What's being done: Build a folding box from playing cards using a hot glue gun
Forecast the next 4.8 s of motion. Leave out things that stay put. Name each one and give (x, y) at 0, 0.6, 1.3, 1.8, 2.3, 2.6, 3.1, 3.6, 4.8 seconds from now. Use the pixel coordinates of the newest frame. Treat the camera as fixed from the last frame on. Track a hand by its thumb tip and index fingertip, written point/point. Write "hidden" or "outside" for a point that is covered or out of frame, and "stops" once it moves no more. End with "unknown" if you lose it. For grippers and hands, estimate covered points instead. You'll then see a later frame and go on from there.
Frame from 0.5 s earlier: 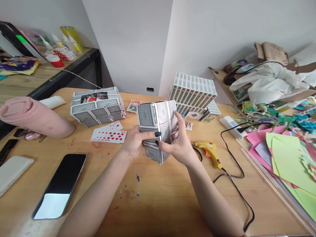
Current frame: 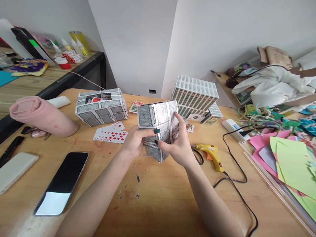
partly built playing-card box: (158, 128) (153, 132) (155, 130) (163, 125) (166, 127) (161, 128) (157, 130) (165, 125) (149, 132)
left hand: (158, 132)/(158, 127) (157, 129)/(158, 124) (143, 118)/(146, 116) (143, 123)/(145, 121) (148, 127)/(150, 129) (154, 122)/(158, 125) (160, 118)/(152, 129) (168, 118)/(162, 127) (154, 119)/(156, 128)

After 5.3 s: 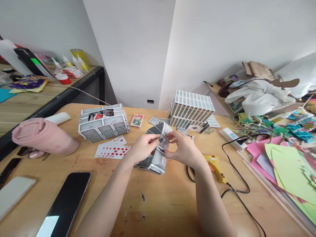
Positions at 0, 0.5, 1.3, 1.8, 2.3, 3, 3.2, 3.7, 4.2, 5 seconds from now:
partly built playing-card box: (156, 147) (156, 145) (158, 135) (158, 132) (160, 121) (160, 126) (158, 125) (156, 128) (155, 129) (158, 132)
left hand: (162, 143)/(167, 139) (160, 150)/(169, 137) (159, 146)/(166, 131) (156, 145)/(166, 129) (154, 140)/(162, 127) (155, 141)/(164, 127) (156, 141)/(163, 128) (158, 144)/(167, 130) (158, 145)/(169, 131) (161, 142)/(169, 130)
right hand: (167, 151)/(166, 139) (164, 150)/(165, 137) (163, 146)/(167, 135) (162, 145)/(167, 134) (164, 141)/(170, 129) (166, 143)/(169, 131) (165, 142)/(168, 130) (166, 145)/(168, 131) (166, 145)/(168, 133) (168, 145)/(172, 133)

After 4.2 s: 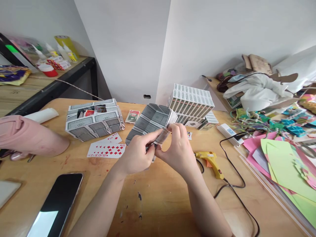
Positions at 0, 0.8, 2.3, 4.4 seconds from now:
partly built playing-card box: (152, 127) (155, 130) (155, 130) (167, 163)
left hand: (155, 145)/(167, 129) (158, 141)/(166, 128) (157, 145)/(169, 129) (148, 168)/(150, 154)
right hand: (163, 144)/(165, 131) (165, 144)/(169, 131) (166, 144)/(171, 134) (174, 142)/(170, 141)

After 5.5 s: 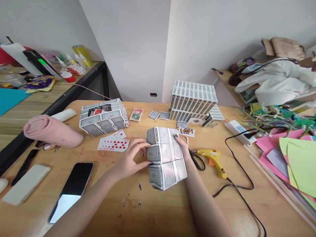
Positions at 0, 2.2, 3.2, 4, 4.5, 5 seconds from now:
left hand: (149, 161)/(150, 147) (149, 164)/(152, 152) (151, 162)/(151, 155) (152, 162)/(153, 153) (154, 161)/(153, 155) (154, 157)/(156, 149)

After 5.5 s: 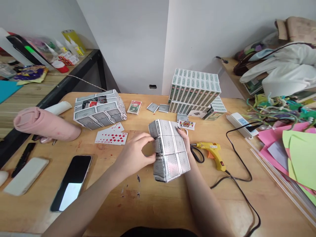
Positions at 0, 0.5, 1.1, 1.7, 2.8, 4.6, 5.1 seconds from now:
partly built playing-card box: (169, 150) (168, 151) (167, 152) (166, 155) (171, 152) (173, 156) (169, 156)
left hand: (153, 151)/(156, 142) (153, 154)/(153, 147) (152, 155)/(149, 152) (151, 157)/(148, 154) (157, 155)/(160, 145) (164, 163)/(162, 153) (155, 163)/(153, 153)

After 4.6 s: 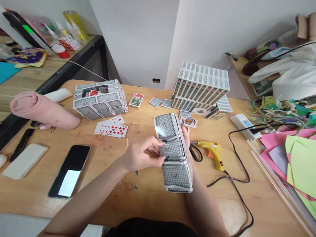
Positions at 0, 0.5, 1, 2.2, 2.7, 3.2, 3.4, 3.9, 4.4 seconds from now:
partly built playing-card box: (174, 153) (169, 152) (167, 152) (163, 152) (165, 154) (172, 155) (172, 154) (168, 153) (168, 151)
left hand: (164, 159)/(163, 149) (155, 158)/(154, 148) (151, 157)/(150, 155) (140, 156)/(142, 155) (147, 160)/(149, 156) (156, 162)/(158, 143) (158, 161)/(158, 142) (151, 157)/(152, 144) (151, 156)/(154, 144)
right hand: (181, 125)/(167, 127) (175, 127)/(168, 129) (172, 129)/(166, 131) (168, 130)/(162, 132) (174, 129)/(169, 128) (179, 127)/(173, 126) (178, 127)/(172, 125) (177, 127)/(168, 127) (177, 127)/(168, 127)

